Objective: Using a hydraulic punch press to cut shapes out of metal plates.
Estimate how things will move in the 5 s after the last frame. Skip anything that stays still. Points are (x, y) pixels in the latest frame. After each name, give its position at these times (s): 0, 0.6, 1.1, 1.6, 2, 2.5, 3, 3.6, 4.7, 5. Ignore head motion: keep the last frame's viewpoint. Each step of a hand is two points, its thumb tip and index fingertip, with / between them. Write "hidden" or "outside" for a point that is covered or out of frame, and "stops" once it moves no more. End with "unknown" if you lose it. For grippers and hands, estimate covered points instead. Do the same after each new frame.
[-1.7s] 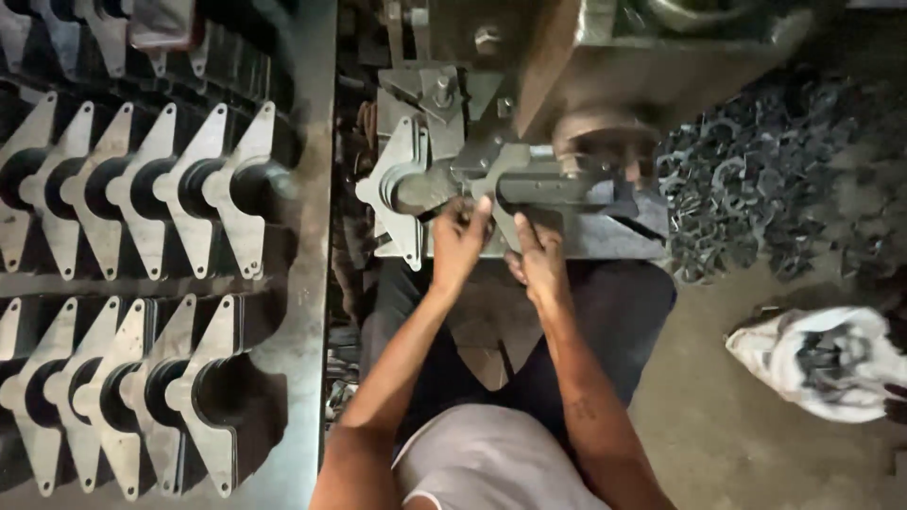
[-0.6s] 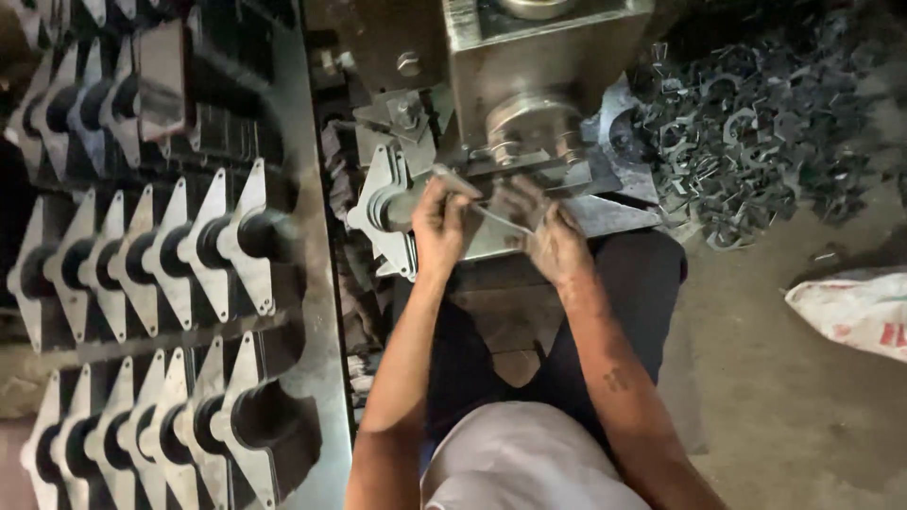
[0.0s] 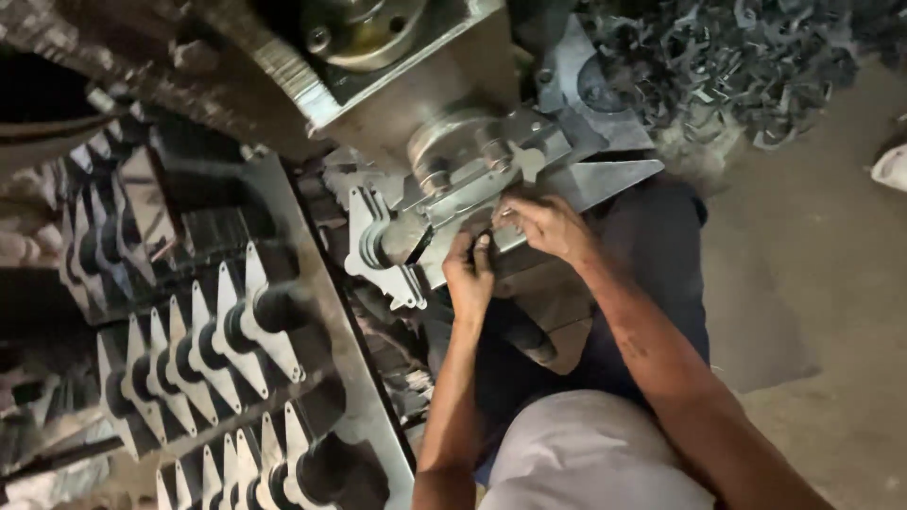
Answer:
notched metal plate: (520, 178) (508, 183) (505, 170) (488, 175) (492, 180) (513, 174) hidden hidden hidden hidden
notched metal plate: (360, 255) (360, 255) (360, 255) (360, 255) (360, 255) (362, 241) (374, 245) (419, 236) (435, 219) (469, 204)
left hand: (482, 236)/(483, 237) (497, 245)/(492, 236) (486, 192)/(488, 163) (461, 216)/(450, 218) (461, 215)/(450, 219) (362, 247)/(342, 254) (382, 242)/(362, 253) (427, 242)/(419, 240) (459, 250)/(434, 239) (465, 217)/(464, 196)
right hand: (523, 217)/(498, 212) (504, 206)/(514, 164) (515, 191)/(527, 162) (524, 187)/(520, 173) (527, 189)/(522, 172) (521, 190)/(523, 167) (523, 214)/(515, 214) (489, 254)/(469, 264) (511, 187)/(469, 231) (518, 198)/(499, 192)

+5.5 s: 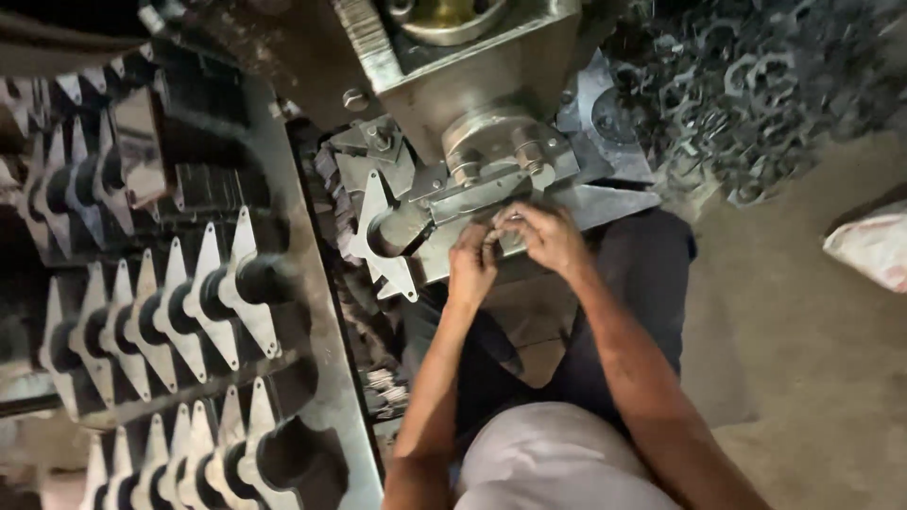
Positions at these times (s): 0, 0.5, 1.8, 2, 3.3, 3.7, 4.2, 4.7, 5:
notched metal plate: (524, 191) (535, 185) (487, 176) (487, 175) hidden hidden hidden hidden hidden
notched metal plate: (363, 244) (363, 244) (363, 244) (363, 244) (386, 260) (445, 227) (442, 210) stops
left hand: (485, 240)/(493, 226) (497, 239)/(500, 233) (466, 222)/(449, 219) (465, 218)/(450, 221) (372, 237)/(349, 246) (441, 226)/(450, 248) (448, 238)/(450, 246) (451, 235)/(431, 213) (427, 207)/(429, 205)
right hand: (520, 221)/(504, 218) (530, 221)/(510, 212) (531, 197)/(525, 179) (535, 193)/(527, 176) (628, 143)/(601, 171) (482, 251)/(477, 272) (477, 229)/(477, 250) (515, 192)/(474, 234) (515, 193)/(476, 181)

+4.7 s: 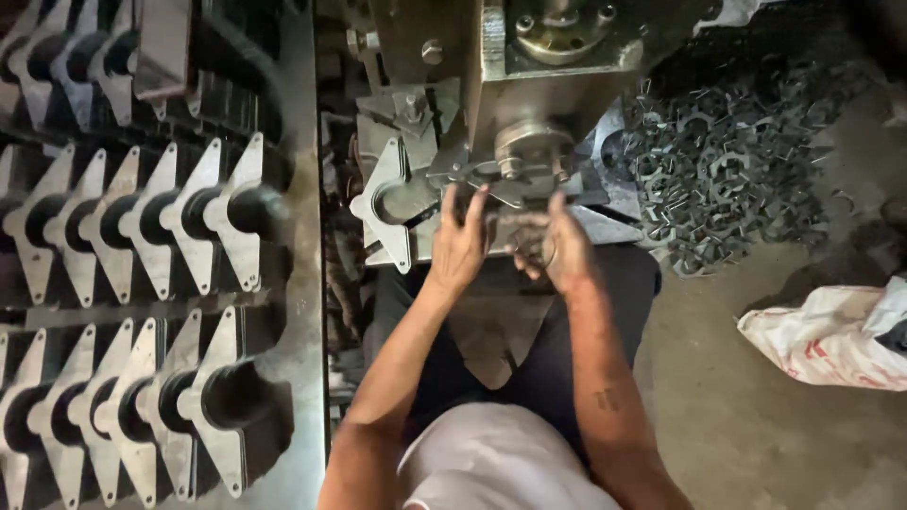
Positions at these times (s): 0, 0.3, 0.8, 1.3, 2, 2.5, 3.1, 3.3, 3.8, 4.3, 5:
notched metal plate: (485, 190) (491, 191) (556, 190) (561, 191) (530, 166) (531, 181) (535, 183) hidden hidden hidden hidden
notched metal plate: (367, 207) (367, 207) (367, 207) (367, 207) (367, 207) (367, 207) (370, 192) (393, 223) (471, 198) (468, 181) (468, 190)
left hand: (484, 219)/(477, 191) (468, 185)/(475, 183) (500, 227)/(506, 222) (510, 237)/(516, 223) (482, 208)/(472, 192) (484, 199)/(478, 193) (363, 195)/(343, 207) (381, 198)/(363, 202) (465, 202)/(466, 232) (464, 224)/(464, 225) (451, 178)/(453, 176)
right hand: (563, 194)/(506, 224) (563, 195)/(525, 175) (542, 222)/(529, 213) (546, 208)/(583, 169) (562, 199)/(565, 174) (563, 201)/(561, 188) (571, 196)/(573, 193) (621, 206)/(571, 224) (496, 220)/(487, 236) (498, 204)/(484, 227) (548, 210)/(513, 188)

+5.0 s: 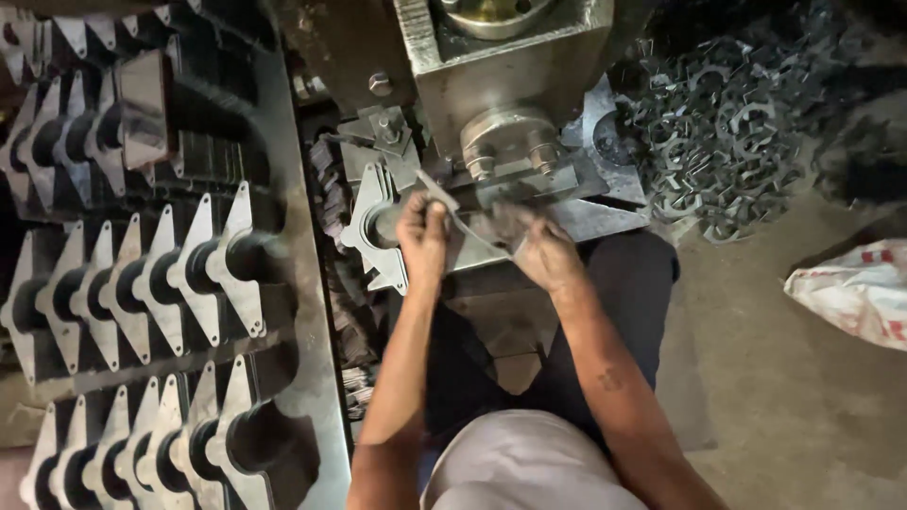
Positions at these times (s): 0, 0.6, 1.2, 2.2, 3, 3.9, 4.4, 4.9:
notched metal plate: (456, 215) (549, 191) (550, 196) (506, 178) (506, 184) hidden hidden hidden
notched metal plate: (356, 232) (356, 232) (356, 232) (356, 232) (378, 218) (457, 220) (453, 211) (477, 197)
left hand: (441, 203)/(443, 200) (497, 241)/(500, 243) (506, 253)/(504, 241) (468, 221)/(459, 221) (352, 236)/(336, 217) (455, 227)/(458, 237) (469, 242)/(461, 237) (464, 209)/(460, 195)
right hand: (539, 221)/(501, 205) (537, 224)/(520, 215) (531, 217)/(545, 185) (543, 199)/(540, 180) (540, 192)/(546, 180) (495, 234)/(488, 247) (497, 219)/(490, 240) (528, 201)/(508, 192)

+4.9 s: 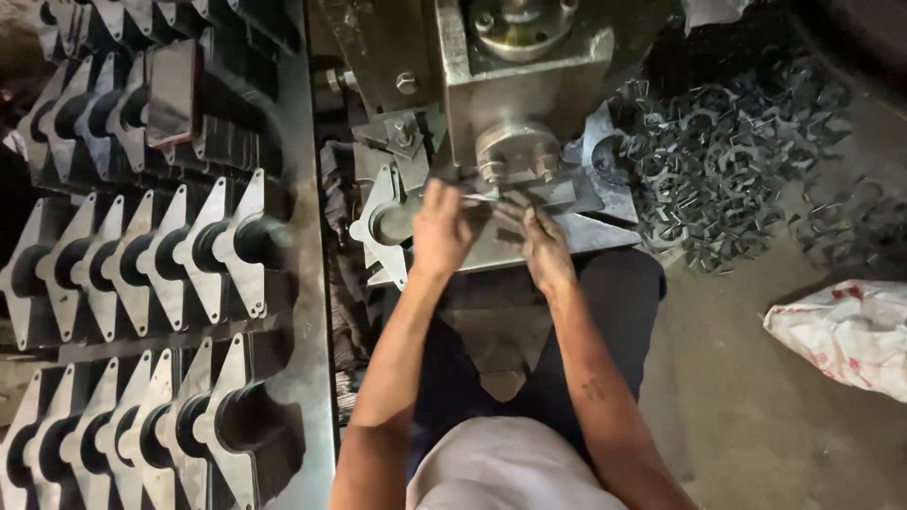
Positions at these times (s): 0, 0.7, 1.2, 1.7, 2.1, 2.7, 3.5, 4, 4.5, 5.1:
notched metal plate: (479, 198) (529, 185) (543, 177) (492, 174) (498, 178) (499, 183) hidden hidden hidden hidden
notched metal plate: (364, 229) (364, 229) (364, 229) (364, 229) (364, 229) (370, 216) (455, 216) (449, 207) (472, 208) (513, 194)
left hand: (465, 210)/(461, 196) (483, 235)/(480, 237) (510, 226)/(526, 204) (473, 219)/(455, 196) (460, 214)/(453, 212) (372, 203)/(342, 195) (455, 221)/(456, 241) (459, 235)/(461, 242) (465, 222)/(455, 193) (468, 232)/(475, 227)
right hand: (527, 205)/(508, 196) (522, 220)/(506, 206) (545, 202)/(565, 180) (520, 208)/(528, 194) (537, 203)/(531, 181) (521, 202)/(531, 203) (488, 239)/(481, 251) (483, 224)/(477, 245) (525, 203)/(496, 218) (508, 224)/(493, 214)

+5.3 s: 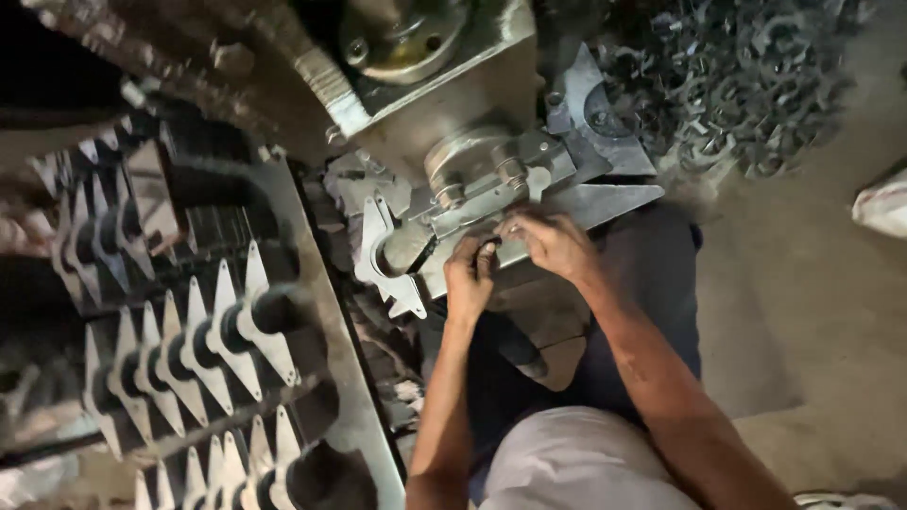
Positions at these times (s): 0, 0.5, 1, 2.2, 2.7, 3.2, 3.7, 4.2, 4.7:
notched metal plate: (524, 195) (533, 197) (494, 186) (491, 197) hidden hidden hidden hidden hidden
notched metal plate: (367, 264) (367, 264) (367, 264) (380, 251) (398, 287) (462, 246) (451, 229) (464, 229) (475, 219)
left hand: (490, 247)/(491, 244) (507, 238)/(508, 221) (484, 225)/(457, 204) (413, 258)/(393, 243) (355, 270)/(347, 269) (465, 241)/(463, 248) (457, 250)/(458, 252) (470, 244)/(445, 225) (477, 234)/(480, 234)
right hand: (525, 230)/(505, 226) (533, 215)/(546, 174) (530, 208)/(539, 187) (542, 202)/(546, 185) (522, 241)/(512, 262) (499, 264)/(496, 288) (488, 237)/(493, 260) (521, 222)/(500, 237) (504, 246)/(494, 254)

